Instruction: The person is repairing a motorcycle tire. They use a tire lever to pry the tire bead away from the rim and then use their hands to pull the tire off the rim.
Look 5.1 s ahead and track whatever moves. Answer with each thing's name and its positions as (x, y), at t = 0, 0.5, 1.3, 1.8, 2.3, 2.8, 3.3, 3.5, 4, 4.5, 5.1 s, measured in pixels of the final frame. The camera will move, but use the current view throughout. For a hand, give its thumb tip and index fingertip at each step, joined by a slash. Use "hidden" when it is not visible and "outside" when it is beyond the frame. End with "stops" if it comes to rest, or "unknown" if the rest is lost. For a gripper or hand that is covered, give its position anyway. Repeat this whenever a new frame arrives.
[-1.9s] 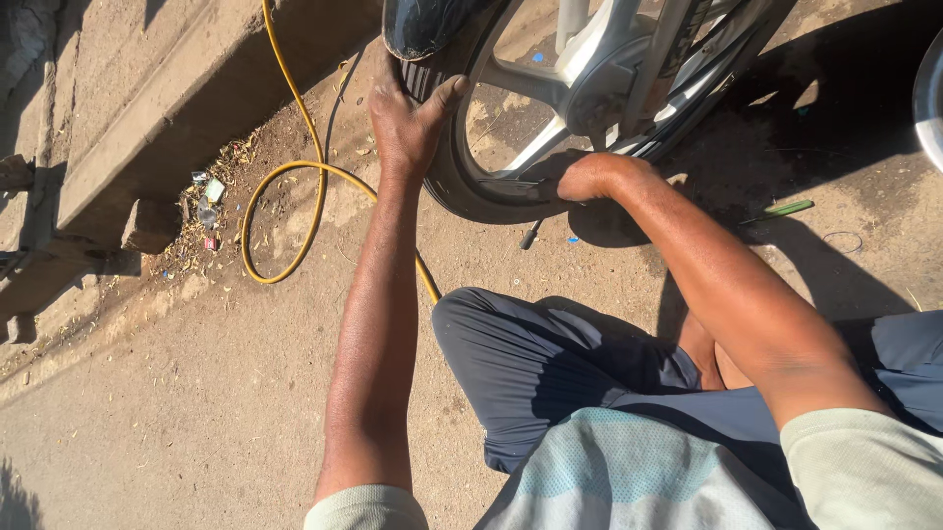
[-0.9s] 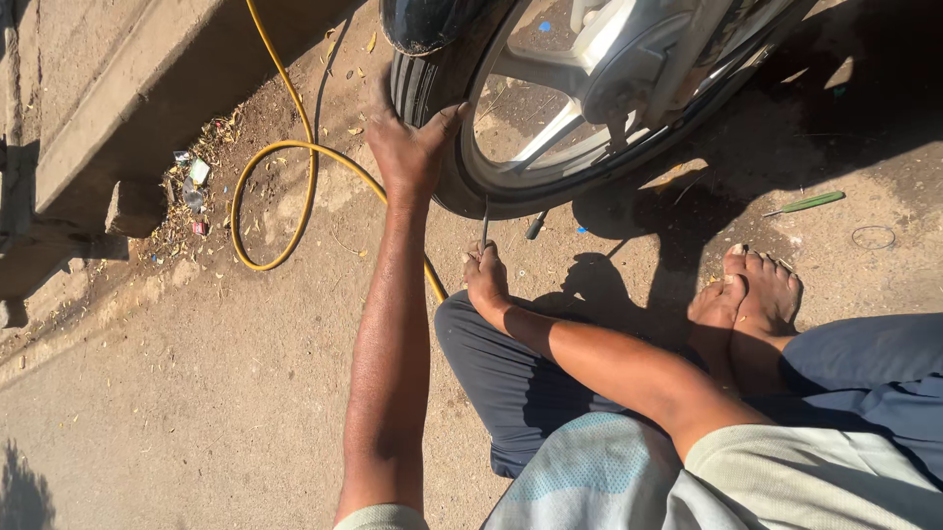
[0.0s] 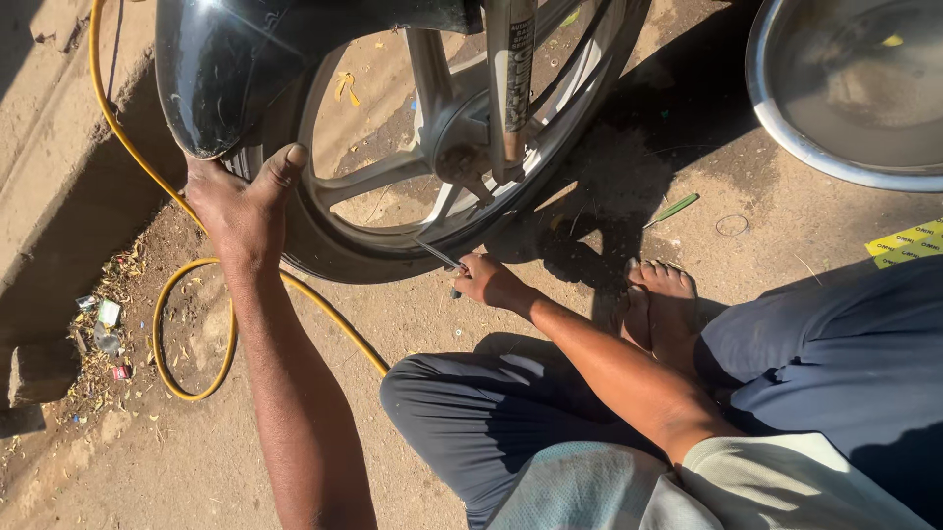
metal tire lever: (442, 258) (389, 207) (345, 264) (332, 277) (340, 272) (432, 238) (391, 219) (389, 220) (369, 280) (370, 271) (376, 273)
left hand: (313, 142)/(227, 98) (322, 169)/(257, 105) (307, 165)/(276, 111) (318, 172)/(267, 105) (312, 169)/(272, 111) (299, 154)/(233, 104) (297, 169)/(258, 118) (299, 171)/(257, 120) (303, 164)/(263, 123) (311, 172)/(272, 133) (318, 149)/(259, 100)
right hand: (454, 278)/(462, 276) (439, 217)/(466, 220) (337, 287)/(334, 275) (317, 311)/(322, 321) (341, 326)/(348, 329) (464, 252)/(475, 251) (428, 220)/(440, 212) (431, 211)/(439, 214) (366, 296)/(368, 295) (345, 291)/(360, 306) (365, 311)/(378, 314)

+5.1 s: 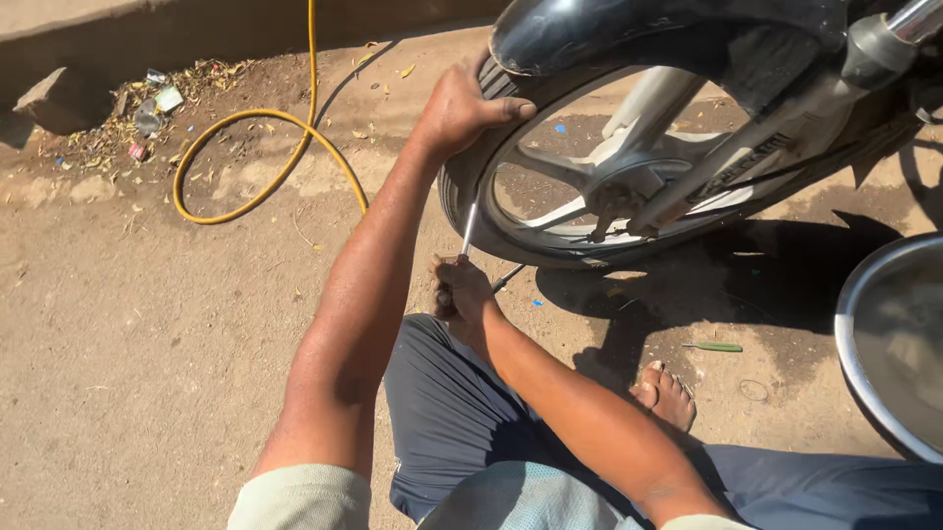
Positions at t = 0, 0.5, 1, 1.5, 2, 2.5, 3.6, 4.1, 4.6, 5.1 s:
metal tire lever: (469, 236) (561, 245) (597, 200) (660, 119) (720, 186) (846, 160) (789, 257) (636, 307) (701, 293) hidden
motorcycle front wheel with tire: (626, 165) (584, 181) (574, 188) (611, 163) (626, 159) (624, 163) (621, 160) (565, 184) (535, 215) (535, 215)
left hand: (534, 115)/(514, 49) (554, 80)/(510, 9) (558, 82)/(523, 28) (542, 87)/(510, 41) (525, 84)/(501, 45) (519, 86)/(503, 49) (509, 89)/(494, 46) (511, 153)/(455, 92) (398, 393)/(345, 389) (415, 400)/(364, 404)
right hand: (438, 258)/(445, 267) (535, 261)/(551, 257) (660, 187)/(667, 169) (649, 160)/(664, 124) (750, 251)/(749, 212) (827, 178)/(832, 178) (791, 280)/(788, 285) (654, 264)/(652, 282) (694, 293)/(734, 307) (640, 496)/(642, 485)

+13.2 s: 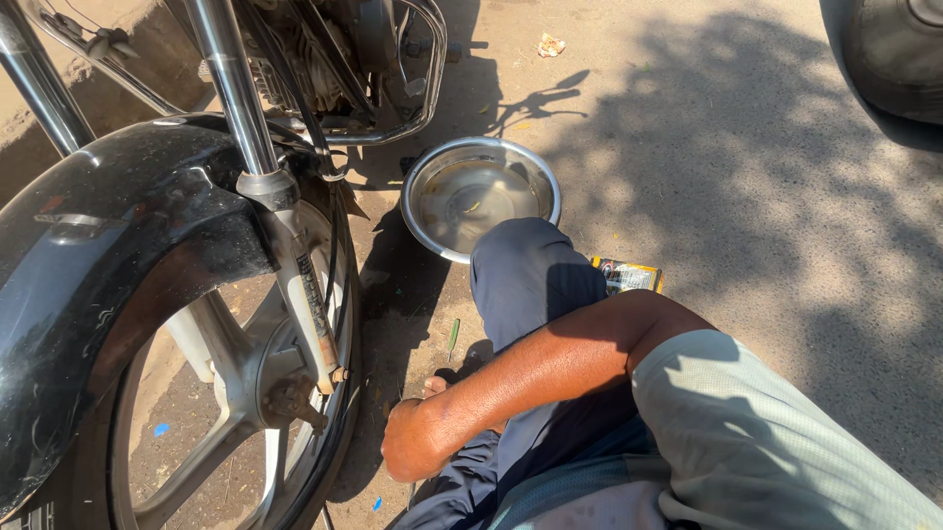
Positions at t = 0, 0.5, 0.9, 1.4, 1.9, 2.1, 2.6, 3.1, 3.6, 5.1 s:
metal tire lever: (413, 492) (400, 477) (407, 460) (441, 474) (298, 454) (233, 504) outside outside outside outside
motorcycle front wheel with tire: (228, 383) (228, 383) (228, 383) (228, 383) (254, 420) (252, 403) (258, 396) (232, 418) (236, 426) (329, 284)
right hand: (435, 457)/(429, 451) (425, 446)/(419, 442) (430, 437)/(429, 425) (466, 443)/(471, 432) (340, 436)/(321, 423) (280, 479)/(269, 463) (251, 483)/(239, 485) outside/(250, 528) outside outside

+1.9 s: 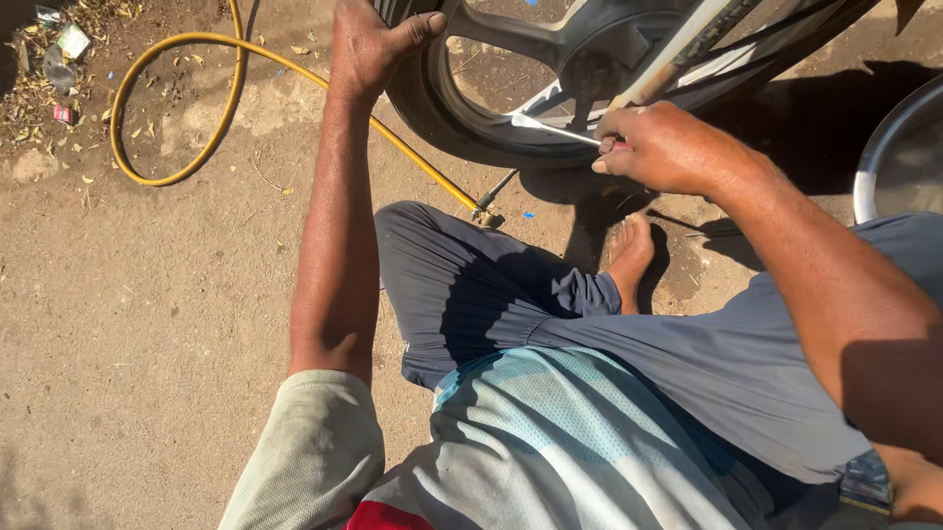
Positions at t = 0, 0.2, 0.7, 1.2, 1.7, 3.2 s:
metal tire lever: (563, 132) (510, 104) (483, 98) (483, 118) (421, 165) (460, 139)
motorcycle front wheel with tire: (582, 59) (599, 42) (608, 43) (578, 32) (571, 44) (826, 7)
left hand: (449, 30)/outside (442, 29)/outside (435, 39)/outside (440, 40)/outside (438, 61)/(401, 2) outside
right hand: (590, 164)/(597, 139) (539, 130)/(548, 114) (529, 108)/(525, 100) (481, 135)/(498, 129) (389, 168)/(394, 194) (429, 158)/(445, 183)

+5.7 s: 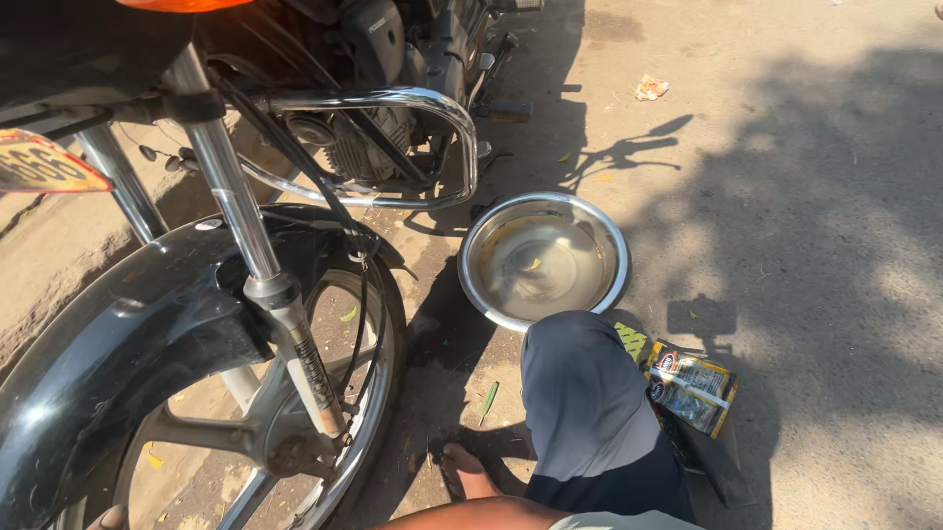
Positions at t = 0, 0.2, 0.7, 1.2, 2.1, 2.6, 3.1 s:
metal tire lever: hidden outside (226, 492) (189, 495) outside outside outside
right hand: (183, 529)/outside outside (279, 477)/(271, 466) (236, 473)/(245, 477) outside outside outside

